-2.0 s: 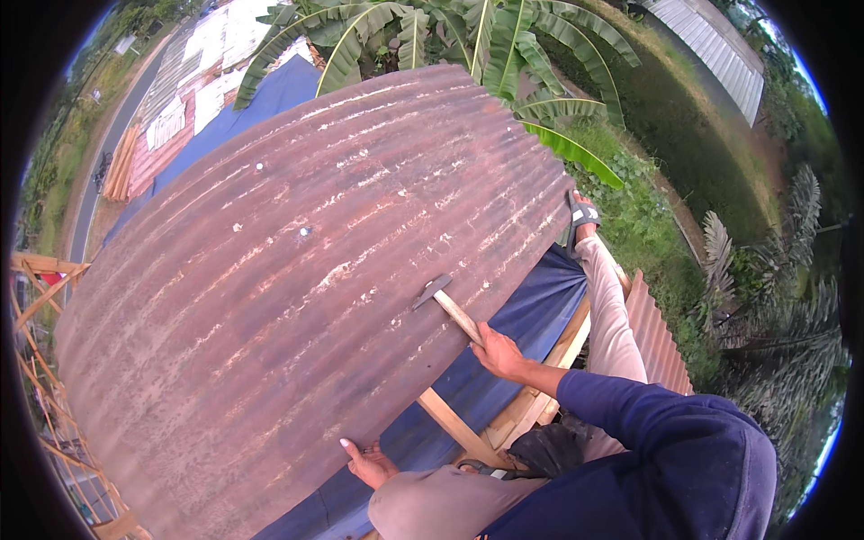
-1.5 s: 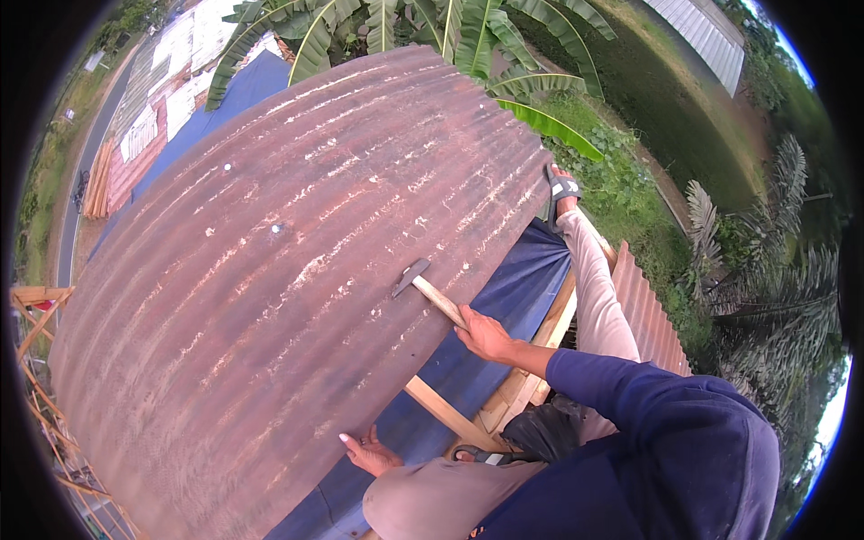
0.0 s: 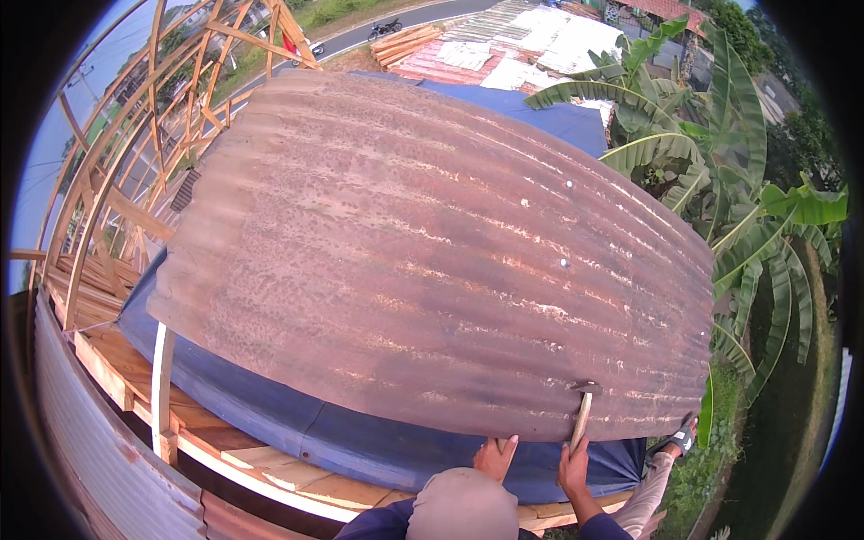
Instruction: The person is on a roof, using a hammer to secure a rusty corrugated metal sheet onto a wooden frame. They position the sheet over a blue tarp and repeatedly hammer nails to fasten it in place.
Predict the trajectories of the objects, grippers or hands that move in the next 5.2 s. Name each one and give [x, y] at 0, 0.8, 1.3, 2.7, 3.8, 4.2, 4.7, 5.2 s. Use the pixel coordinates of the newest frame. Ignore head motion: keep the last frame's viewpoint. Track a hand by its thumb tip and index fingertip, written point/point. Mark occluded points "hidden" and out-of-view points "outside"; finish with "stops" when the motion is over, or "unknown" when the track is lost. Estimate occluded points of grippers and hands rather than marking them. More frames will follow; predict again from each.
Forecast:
wooden-handled hammer: [583, 414] [582, 416] [584, 416] [612, 384] [617, 375] stops
black plastic bag: outside outside outside outside outside outside [491, 526] [488, 527]
left hand: [516, 437]/[497, 434] [516, 445]/[499, 438] [517, 436]/[501, 434] [478, 462]/[465, 462] [487, 321]/[492, 289] [501, 324]/[507, 295] outside outside/[532, 529]
right hand: [568, 446]/[578, 438] [568, 445]/[583, 428] [570, 443]/[586, 428] [598, 415]/[612, 403] [600, 401]/[616, 391] [598, 402]/[614, 392] stops

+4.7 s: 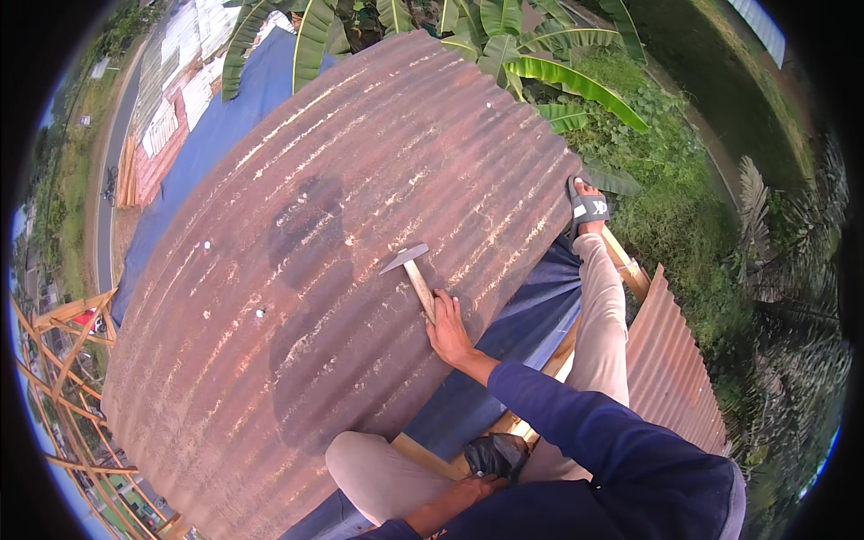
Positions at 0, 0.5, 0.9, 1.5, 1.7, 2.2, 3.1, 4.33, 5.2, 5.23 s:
wooden-handled hammer: [419, 281] [418, 281] [419, 280] [422, 278] [421, 281] [420, 280] [419, 281] [427, 389] [485, 430] [485, 429]
left hand: [495, 495]/[501, 487] [495, 486]/[491, 470] [492, 475]/[491, 454] [500, 466]/[505, 456] [503, 480]/[509, 475] [502, 475]/[510, 462] [483, 446]/[479, 432] [444, 374]/[444, 373] [507, 419]/[511, 415] [504, 418]/[508, 415]
right hand: [430, 322]/[434, 298] [429, 321]/[433, 298] [430, 321]/[433, 298] [432, 321]/[437, 294] [431, 321]/[435, 295] [432, 322]/[436, 298] [430, 321]/[433, 296] [519, 462]/[517, 455] [527, 477]/[512, 469] [528, 475]/[514, 464]

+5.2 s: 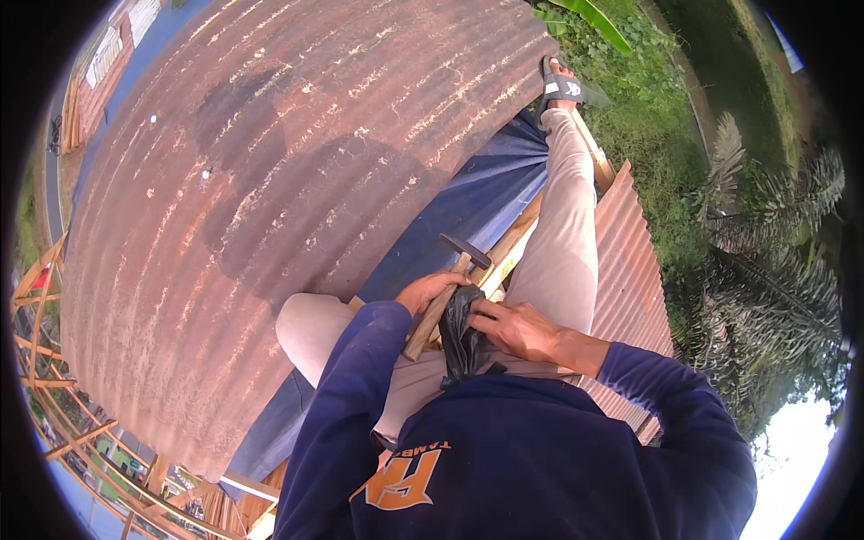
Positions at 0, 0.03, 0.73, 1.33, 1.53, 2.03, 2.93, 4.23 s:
wooden-handled hammer: [445, 293] [446, 291] [430, 293] [424, 302] [425, 301] [428, 296] [421, 173] [449, 98]
left hand: [469, 280]/[472, 280] [467, 279]/[469, 278] [451, 280]/[451, 281] [445, 288]/[450, 294] [445, 287]/[449, 292] [448, 284]/[450, 286] [436, 156]/[431, 155] [333, 105]/[313, 105]
right hand: [495, 341]/[479, 329] [496, 338]/[481, 324] [467, 339]/[467, 332] [469, 329]/[474, 332] [469, 330]/[472, 332] [464, 335]/[466, 321] [440, 192]/[444, 160] [453, 117]/[461, 99]

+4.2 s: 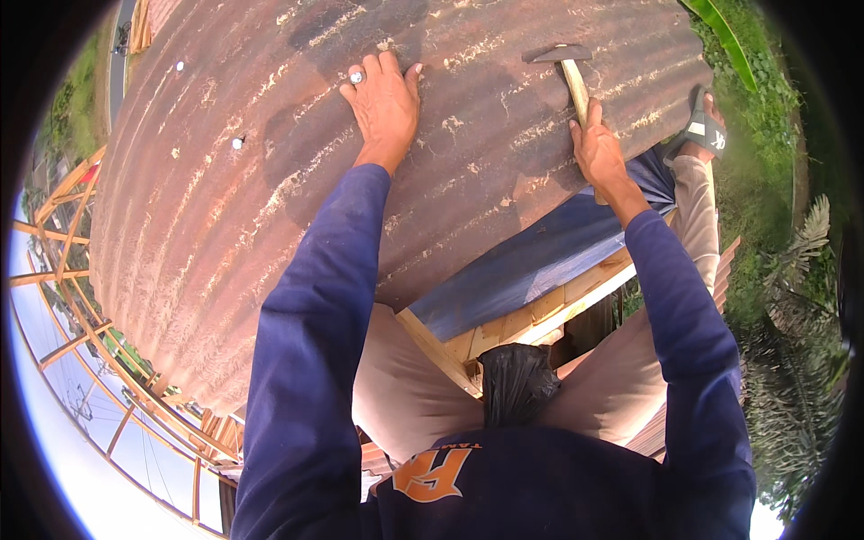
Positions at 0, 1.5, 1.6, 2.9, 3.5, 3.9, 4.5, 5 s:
wooden-handled hammer: [578, 94] outside outside [641, 19] [633, 81] [628, 80] [618, 72] [618, 76]
silver roofing nail: hidden hidden hidden [405, 44] hidden hidden hidden outside
left hand: [419, 68]/[391, 62] [399, 84]/[375, 66] [399, 83]/[374, 64] [404, 46]/[405, 28] [417, 46]/[417, 27] [417, 43]/[418, 23] [399, 38]/[399, 19] outside
right hand: [576, 122]/[592, 101] outside outside [632, 45]/[646, 40] [617, 108]/[634, 105] [614, 106]/[630, 101] [607, 105]/[620, 99] [606, 112]/[620, 105]

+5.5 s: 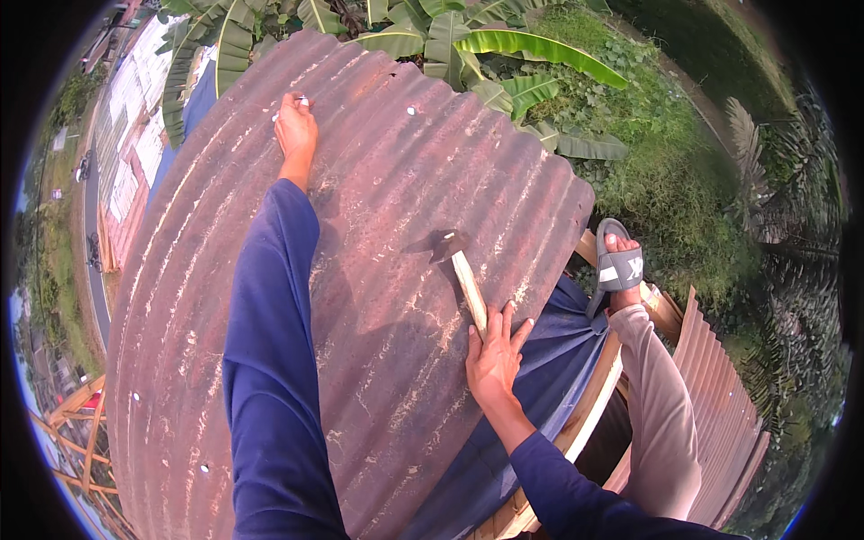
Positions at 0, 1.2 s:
wooden-handled hammer: [467, 283] [363, 95]
right hand: [472, 332]/[488, 308] [356, 106]/[366, 97]

